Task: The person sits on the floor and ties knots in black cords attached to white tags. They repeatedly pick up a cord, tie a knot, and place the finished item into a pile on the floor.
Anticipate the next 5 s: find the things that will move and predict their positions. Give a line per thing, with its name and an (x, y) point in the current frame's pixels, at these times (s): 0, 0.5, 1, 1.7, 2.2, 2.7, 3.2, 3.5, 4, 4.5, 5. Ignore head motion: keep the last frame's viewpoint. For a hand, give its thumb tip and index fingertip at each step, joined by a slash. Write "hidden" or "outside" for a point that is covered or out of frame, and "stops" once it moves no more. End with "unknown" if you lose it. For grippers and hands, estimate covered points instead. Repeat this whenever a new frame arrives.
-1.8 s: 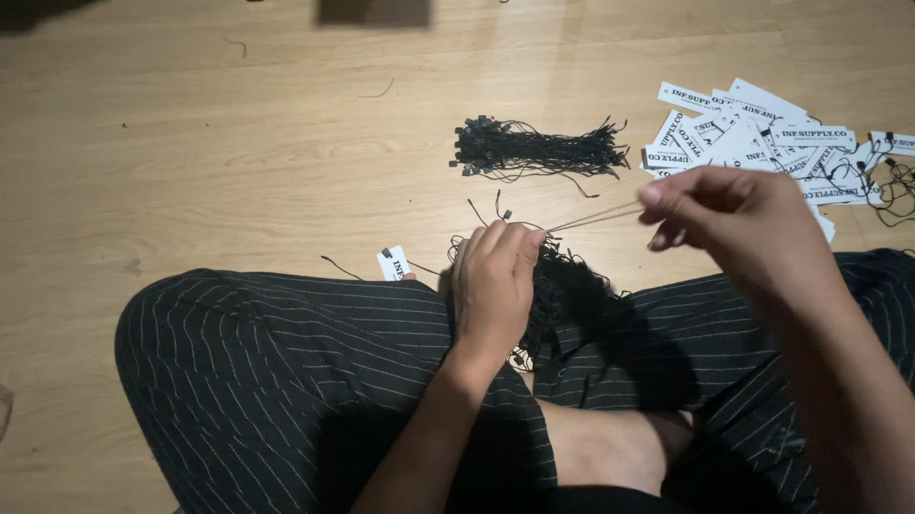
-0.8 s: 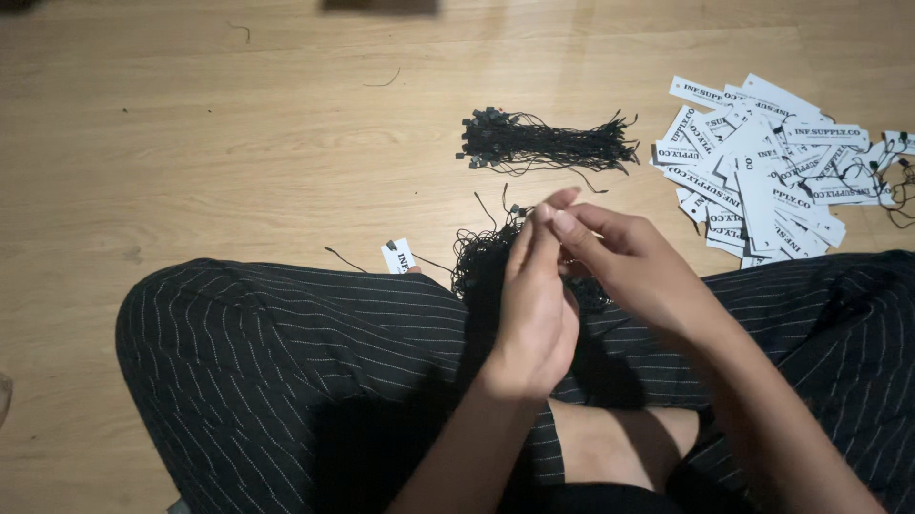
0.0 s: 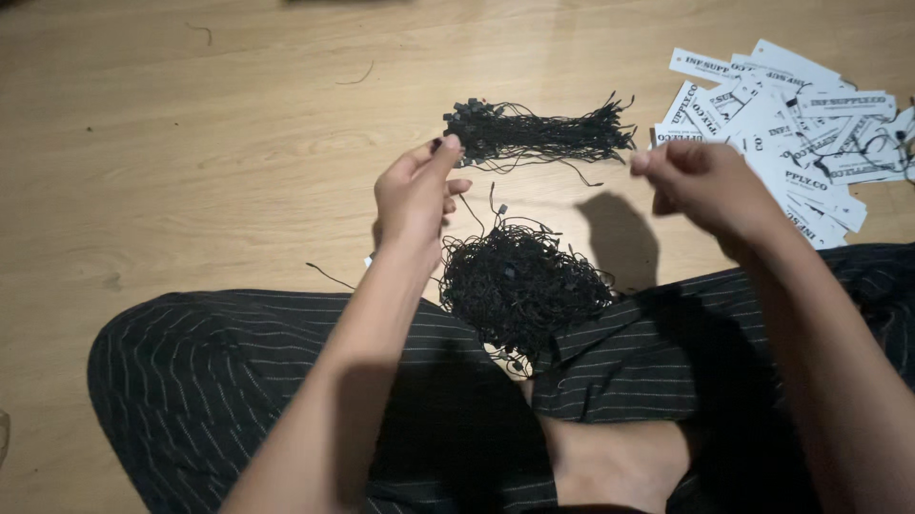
black cord with plastic clasp: (536, 157) (533, 138) hidden hidden hidden hidden hidden hidden hidden hidden hidden
left hand: (457, 143)/(449, 144) (460, 134)/(449, 140) (538, 270)/(526, 249) (548, 258)/(534, 256) (547, 238)/(547, 233) (558, 256)/(546, 264) (561, 256)/(545, 235) (553, 267)/(546, 250) (542, 278)/(530, 271) (552, 271)/(537, 260) (541, 244)/(527, 231)
right hand: (638, 163)/(633, 179) (600, 127)/(612, 134) (547, 274)/(548, 260) (557, 247)/(553, 236) (572, 244)/(567, 231) (553, 247)/(550, 228) (729, 143)/(724, 132) (768, 95)/(737, 96) (569, 269)/(564, 266) (557, 277)/(554, 261) (560, 248)/(557, 236)

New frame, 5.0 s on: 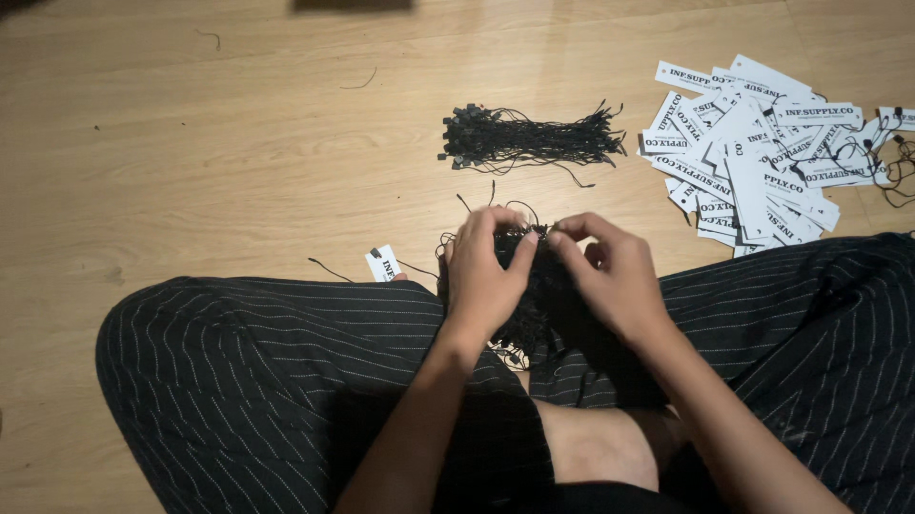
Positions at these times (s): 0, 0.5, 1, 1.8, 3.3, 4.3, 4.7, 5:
black cord with plastic clasp: hidden (545, 217) (544, 217) (510, 212) (427, 133) (539, 144) (543, 141) hidden
left hand: (536, 236)/(523, 225) (545, 234)/(538, 239) (540, 232)/(547, 229) (513, 231)/(532, 220) (411, 111)/(433, 109) (466, 131)/(453, 138) (471, 127)/(444, 137) (531, 262)/(516, 246)
right hand: (554, 240)/(551, 230) (564, 227)/(556, 219) (547, 232)/(552, 203) (532, 226)/(508, 219) (538, 232)/(542, 190) (613, 144)/(614, 149) (625, 127)/(647, 107) (539, 254)/(536, 243)

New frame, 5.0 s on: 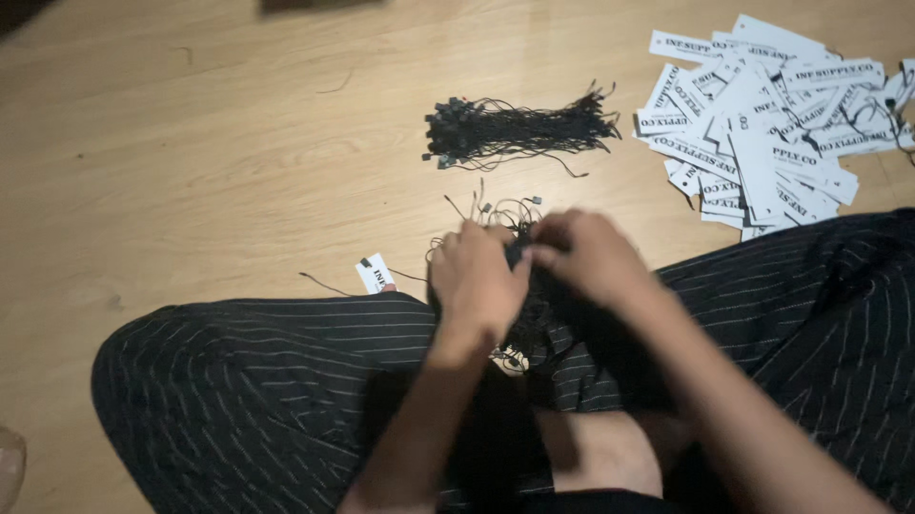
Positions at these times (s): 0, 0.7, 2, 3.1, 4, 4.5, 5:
black cord with plastic clasp: hidden hidden hidden hidden hidden (552, 210) (535, 201)
left hand: (524, 262)/(508, 246) (538, 252)/(522, 239) (539, 262)/(528, 239) (539, 251)/(545, 226) (526, 243)/(522, 233) (539, 249)/(527, 249) (533, 210)/(535, 182)
right hand: (532, 253)/(530, 241) (543, 246)/(537, 232) (545, 231)/(550, 219) (541, 229)/(545, 237) (532, 229)/(531, 229) (583, 166)/(564, 183) (538, 194)/(533, 211)

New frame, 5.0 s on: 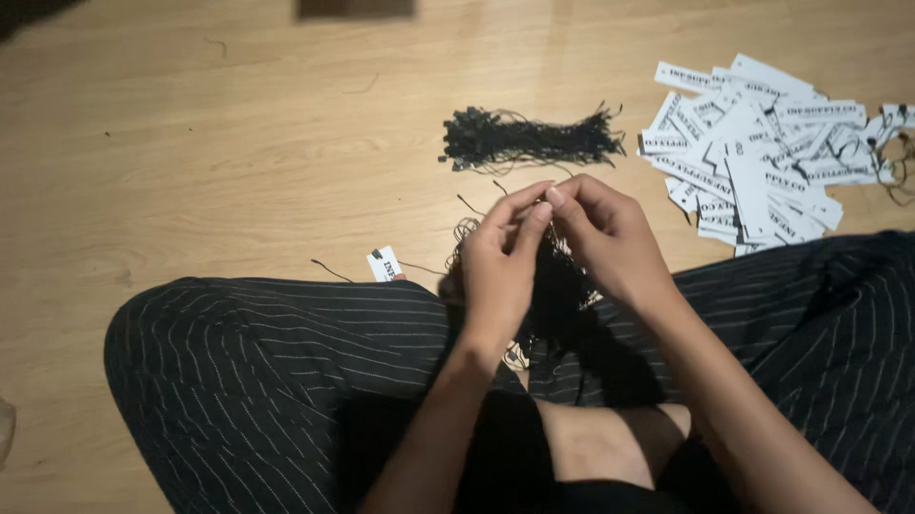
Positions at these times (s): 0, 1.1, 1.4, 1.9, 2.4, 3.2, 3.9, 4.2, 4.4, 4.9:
black cord with plastic clasp: (548, 200) (497, 183) (565, 191) (601, 242) (570, 241) (563, 233) (562, 233) (573, 238) (552, 231) (544, 241)
left hand: (546, 207)/(548, 182) (458, 134)/(459, 129) (554, 223)/(556, 215) (550, 261)/(576, 262) (531, 265)/(546, 253) (526, 267)/(539, 259) (574, 248)/(567, 249) (559, 252)/(557, 252) (538, 237)/(540, 237) (537, 231)/(541, 234)
right hand: (550, 193)/(544, 210) (576, 268)/(577, 254) (595, 141)/(572, 137) (634, 121)/(626, 117) (598, 235)/(598, 234) (609, 204)/(597, 203) (575, 204)/(566, 218) (599, 206)/(591, 210) (560, 221)/(558, 226) (549, 247)/(552, 256)

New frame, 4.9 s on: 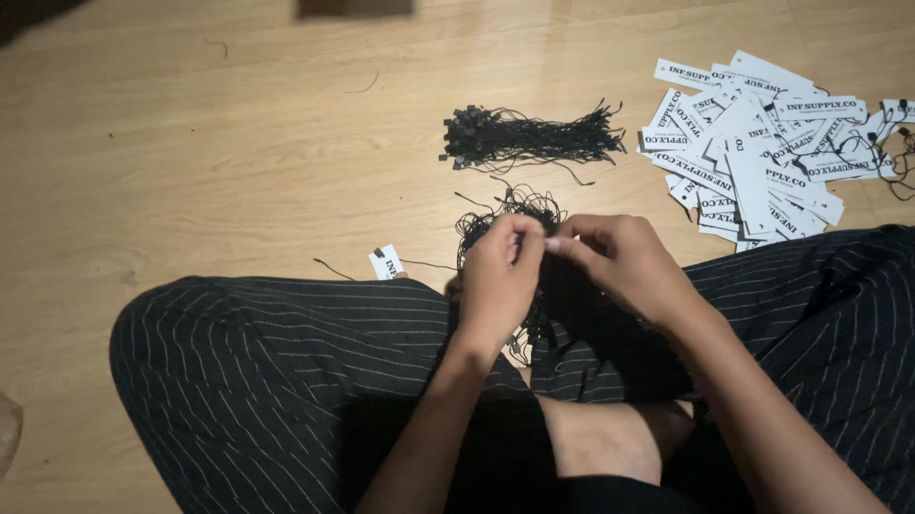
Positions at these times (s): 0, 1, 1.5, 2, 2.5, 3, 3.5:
black cord with plastic clasp: (546, 238) (561, 215) (614, 235) (551, 196) (536, 196) (511, 185) (507, 171)
left hand: (538, 228)/(543, 231) (558, 224)/(562, 224) (532, 257)/(537, 271) (522, 204)/(526, 175) (543, 198)/(553, 196) (524, 180)/(536, 177) (407, 156)/(429, 150)
right hand: (551, 245)/(553, 254) (562, 194)/(561, 203) (660, 141)/(638, 157) (560, 191)/(559, 188) (549, 191)/(546, 182) (527, 207)/(532, 187) (615, 180)/(594, 205)

